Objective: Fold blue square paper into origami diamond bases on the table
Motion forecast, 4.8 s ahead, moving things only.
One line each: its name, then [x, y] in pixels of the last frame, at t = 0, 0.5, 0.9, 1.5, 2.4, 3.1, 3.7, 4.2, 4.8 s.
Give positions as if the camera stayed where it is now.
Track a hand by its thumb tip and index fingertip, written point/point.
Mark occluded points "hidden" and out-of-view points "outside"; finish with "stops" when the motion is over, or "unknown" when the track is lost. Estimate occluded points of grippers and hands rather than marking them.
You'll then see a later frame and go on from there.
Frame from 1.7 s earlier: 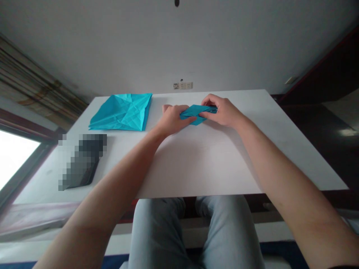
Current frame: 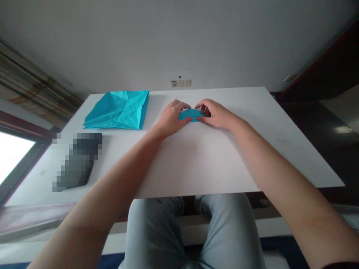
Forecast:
blue folded origami figure: [192, 114] [194, 115] [194, 117] [197, 115] [195, 101] [194, 99] [199, 95] [199, 94] [194, 95]
left hand: [190, 119]/[190, 110] [190, 118]/[193, 114] [190, 118]/[193, 116] [192, 122]/[189, 119] [195, 104]/[186, 99] [189, 105]/[190, 104] [201, 109]/[199, 106] [201, 107]/[199, 104] [196, 101]/[190, 101]
right hand: [196, 120]/[195, 112] [195, 120]/[194, 116] [195, 120]/[194, 117] [196, 120]/[198, 115] [193, 104]/[198, 105] [190, 106]/[197, 105] [195, 97]/[203, 101] [193, 101]/[201, 97] [191, 103]/[200, 96]

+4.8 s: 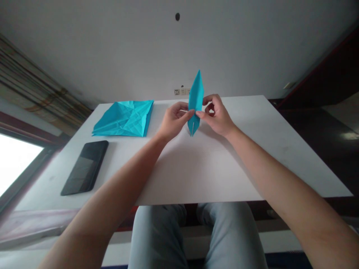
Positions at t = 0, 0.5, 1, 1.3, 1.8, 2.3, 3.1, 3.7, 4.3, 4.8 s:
blue folded origami figure: [195, 105] [192, 101] [195, 109] [195, 112] [194, 110] [191, 111] [194, 107] [195, 108] [194, 115] [194, 108]
left hand: [198, 110]/[191, 110] [195, 105]/[186, 108] [194, 105]/[187, 110] [200, 112]/[190, 114] [203, 113]/[192, 117] [202, 117]/[194, 107] [196, 111]/[186, 106] [196, 109]/[191, 109] [195, 111]/[186, 111] [193, 106]/[184, 97]
right hand: [193, 113]/[201, 106] [200, 103]/[203, 102] [195, 109]/[200, 105] [194, 111]/[199, 108] [190, 116]/[199, 104] [193, 111]/[199, 105] [192, 113]/[198, 107] [195, 111]/[196, 105] [193, 111]/[197, 110] [195, 109]/[202, 114]

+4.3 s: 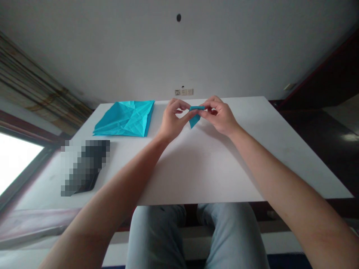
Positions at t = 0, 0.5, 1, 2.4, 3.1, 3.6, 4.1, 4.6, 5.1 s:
blue folded origami figure: [195, 115] [195, 108] [199, 107] [192, 104] [196, 103] [194, 110] [194, 110] [196, 105] [194, 105]
left hand: [197, 111]/[187, 111] [195, 106]/[185, 98] [194, 111]/[188, 107] [200, 114]/[195, 111] [190, 102]/[187, 101] [189, 100]/[187, 107] [193, 104]/[185, 105] [192, 104]/[184, 103] [194, 111]/[184, 105]
right hand: [194, 112]/[198, 111] [197, 109]/[203, 114] [196, 118]/[201, 110] [195, 115]/[199, 112] [198, 110]/[200, 106] [196, 114]/[196, 116] [195, 115]/[199, 114] [197, 112]/[202, 106] [197, 115]/[199, 103]

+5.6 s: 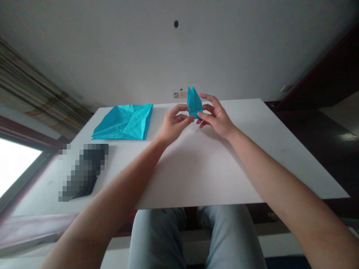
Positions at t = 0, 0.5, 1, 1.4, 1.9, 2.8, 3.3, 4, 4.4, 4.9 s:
blue folded origami figure: [194, 104] [193, 110] [195, 111] [194, 115] [194, 116] [194, 118] [194, 119] [192, 120] [190, 117] [190, 121]
left hand: [197, 118]/[190, 111] [188, 105]/[190, 115] [195, 115]/[185, 112] [195, 115]/[191, 112] [196, 114]/[189, 111] [197, 117]/[192, 114] [195, 113]/[191, 118] [194, 111]/[188, 118] [190, 107]/[186, 115] [195, 109]/[190, 117]
right hand: [196, 115]/[195, 99] [196, 113]/[199, 105] [196, 116]/[199, 105] [193, 117]/[196, 107] [194, 118]/[194, 115] [198, 112]/[200, 93] [202, 109]/[203, 99] [199, 113]/[205, 108] [198, 113]/[202, 104] [202, 104]/[204, 107]

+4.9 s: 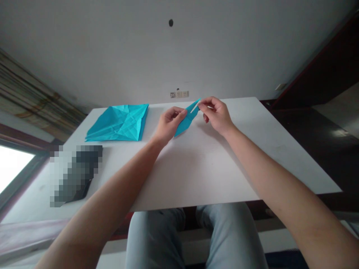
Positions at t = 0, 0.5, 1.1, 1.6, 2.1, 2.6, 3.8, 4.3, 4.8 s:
blue folded origami figure: [186, 120] [187, 120] [244, 104] [249, 104] stops
creased blue square paper sheet: [119, 123] [119, 123] [119, 123] [119, 123] [119, 123] [116, 121] [181, 118] [203, 150] [191, 157]
left hand: [190, 108]/[185, 116] [177, 102]/[181, 111] [188, 119]/[187, 120] [190, 120]/[184, 112] [184, 126]/[181, 115] [137, 133]/[129, 127] [139, 125]/[140, 133] [173, 152]/[169, 150] [162, 155]/[167, 145]
right hand: [197, 103]/[200, 106] [196, 106]/[200, 111] [252, 88]/[255, 93] [272, 81]/[273, 83] [219, 145]/[221, 131] [214, 142]/[219, 134] [217, 139]/[217, 138] [223, 155]/[218, 143] [217, 161]/[212, 151]

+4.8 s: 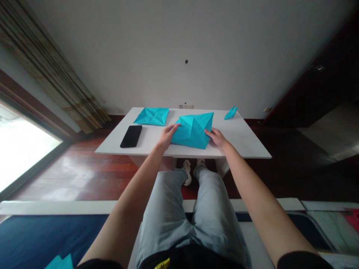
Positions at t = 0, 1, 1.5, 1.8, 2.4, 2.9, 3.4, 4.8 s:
creased blue square paper sheet: [192, 130] [194, 134] [195, 131] [199, 137] [199, 134] [200, 132] [199, 139] [194, 128]
left hand: [179, 126]/[180, 126] [181, 126]/[178, 128] [180, 122]/[178, 122] [191, 135]/[191, 129] [195, 140]/[195, 135] [200, 128]/[197, 131] [191, 131]/[192, 131] [188, 129]/[188, 121]
right hand: [204, 130]/[204, 131] [208, 128]/[210, 128] [207, 129]/[209, 126] [202, 133]/[202, 128] [213, 124]/[208, 124] [206, 130]/[207, 135] [207, 132]/[206, 134] [203, 127]/[205, 122]

